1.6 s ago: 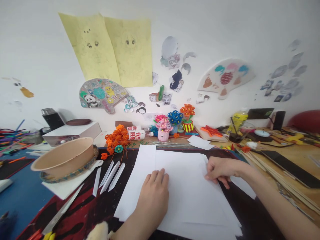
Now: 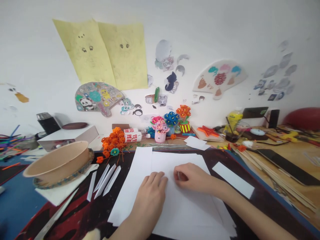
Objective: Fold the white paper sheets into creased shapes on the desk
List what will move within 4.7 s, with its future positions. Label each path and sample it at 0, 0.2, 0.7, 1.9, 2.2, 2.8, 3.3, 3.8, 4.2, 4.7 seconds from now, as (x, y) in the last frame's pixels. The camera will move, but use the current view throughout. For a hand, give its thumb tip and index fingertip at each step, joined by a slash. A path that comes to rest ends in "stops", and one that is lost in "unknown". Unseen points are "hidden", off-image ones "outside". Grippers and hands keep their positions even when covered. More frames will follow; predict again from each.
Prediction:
left hand: (158, 187)/(167, 184) (162, 189)/(169, 189) (175, 180)/(170, 185) (167, 182)/(162, 185) (166, 182)/(161, 185) (166, 182)/(161, 185) (163, 181)/(157, 185) (155, 182)/(150, 184) (149, 182)/(144, 185) (151, 174)/(149, 180)
right hand: (180, 183)/(178, 184) (179, 181)/(179, 182) (178, 168)/(179, 174) stops

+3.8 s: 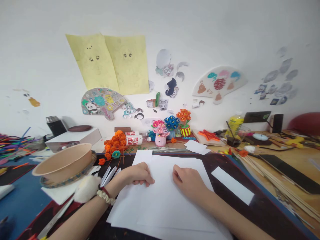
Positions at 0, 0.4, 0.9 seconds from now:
left hand: (154, 185)/(148, 186) (148, 184)/(143, 187) (150, 177)/(148, 183)

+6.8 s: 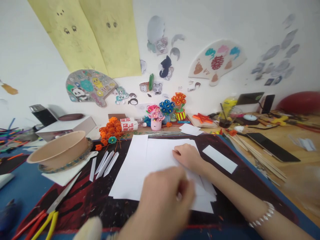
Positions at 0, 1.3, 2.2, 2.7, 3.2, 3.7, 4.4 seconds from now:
folded white paper sheet: (173, 172) (166, 178) stops
left hand: (174, 173)/(172, 183) (154, 159)/(158, 159) stops
right hand: (176, 152)/(180, 159) (173, 164)/(180, 165) (188, 164)/(198, 167) (190, 164)/(200, 168) (190, 165)/(202, 169) (169, 161)/(177, 165) (173, 164)/(185, 166)

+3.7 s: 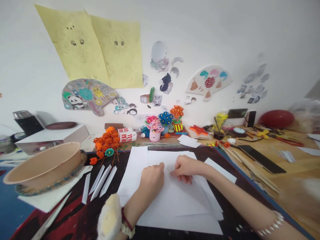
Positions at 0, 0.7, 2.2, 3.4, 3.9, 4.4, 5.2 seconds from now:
folded white paper sheet: (173, 194) (173, 194) (172, 191) (161, 170) (168, 175) (171, 191) (172, 193)
left hand: (157, 172)/(161, 173) (156, 173)/(161, 173) (168, 170)/(169, 174) (147, 157)/(148, 160) (172, 173)/(166, 159) (175, 172)/(176, 167) (178, 174)/(176, 169)
right hand: (174, 175)/(182, 180) (177, 178)/(190, 181) (174, 170)/(173, 172) (189, 152)/(174, 161) (176, 159)/(176, 166) (174, 165)/(176, 164) (173, 169)/(175, 164)

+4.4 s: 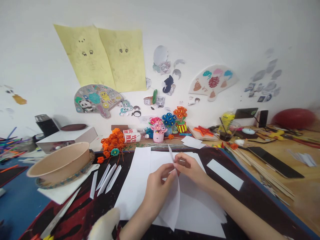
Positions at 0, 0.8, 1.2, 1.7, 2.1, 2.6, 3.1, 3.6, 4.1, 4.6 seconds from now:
folded white paper sheet: (171, 190) (172, 192) (171, 175) (167, 172) (170, 180) (176, 184) (171, 187) (169, 184) (169, 183) (172, 181)
left hand: (175, 172)/(177, 166) (178, 174)/(177, 168) (160, 161)/(160, 166) (142, 163)/(141, 164) (159, 154)/(158, 147) (160, 155)/(160, 155) (162, 154)/(166, 147) (157, 151)/(161, 147) (163, 148)/(163, 152) (168, 146)/(168, 151)
right hand: (174, 164)/(177, 164) (173, 169)/(176, 164) (178, 159)/(179, 154) (187, 152)/(186, 146) (187, 151)/(184, 144) (188, 151)/(185, 147) (176, 158)/(172, 143) (168, 145)/(169, 146) (167, 148)/(166, 151) (171, 147)/(170, 149)

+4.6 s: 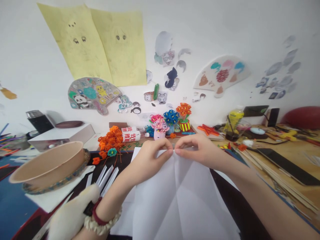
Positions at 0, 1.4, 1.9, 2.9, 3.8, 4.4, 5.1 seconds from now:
folded white paper sheet: (177, 195) (172, 191) (170, 186) (175, 197) (178, 191) (174, 189) (171, 203)
left hand: (173, 150)/(172, 156) (151, 161)/(146, 149) (152, 181)/(151, 180) (168, 189)/(169, 179) (175, 175)/(168, 177) (171, 173)/(161, 178) (167, 169)/(163, 164)
right hand: (175, 152)/(174, 154) (187, 171)/(183, 170) (191, 176)/(184, 167) (190, 183)/(193, 186) (193, 164)/(183, 160) (190, 181)/(191, 192) (186, 202)/(204, 219)

